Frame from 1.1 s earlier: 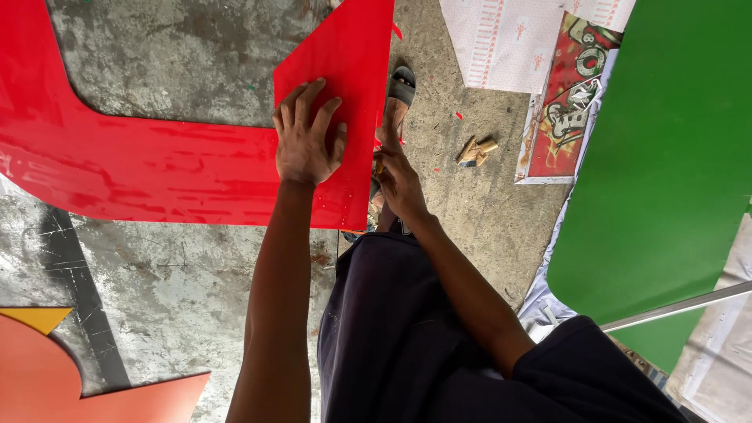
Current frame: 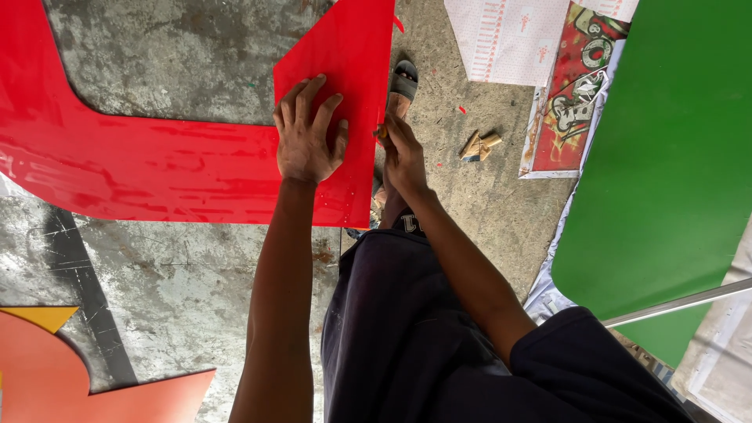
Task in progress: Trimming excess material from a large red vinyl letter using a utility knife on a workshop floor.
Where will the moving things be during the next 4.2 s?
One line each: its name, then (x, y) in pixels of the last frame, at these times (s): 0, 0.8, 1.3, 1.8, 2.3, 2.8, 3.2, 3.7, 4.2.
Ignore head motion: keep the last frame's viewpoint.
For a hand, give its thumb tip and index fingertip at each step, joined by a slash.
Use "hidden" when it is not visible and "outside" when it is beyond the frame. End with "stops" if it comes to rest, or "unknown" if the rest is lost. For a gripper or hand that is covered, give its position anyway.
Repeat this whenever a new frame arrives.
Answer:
yellow and black utility knife: (381, 133) (394, 55) (426, 38) outside (433, 19) (471, 21) outside outside hidden
thin red vinyl offcut strip: (398, 24) (398, 24) (398, 24) (398, 24) outside outside outside hidden hidden
left hand: (342, 122)/(339, 96) (343, 121)/(341, 96) (343, 121)/(341, 96) (348, 121)/(343, 99) (345, 122)/(341, 98) (351, 115)/(346, 83) (355, 109)/(346, 83) (366, 147)/(337, 143) (462, 194)/(458, 204)
right hand: (389, 136)/(383, 113) (387, 31)/(378, 12) (435, 5)/(415, 20) outside outside (462, 18)/(475, 18) outside outside unknown

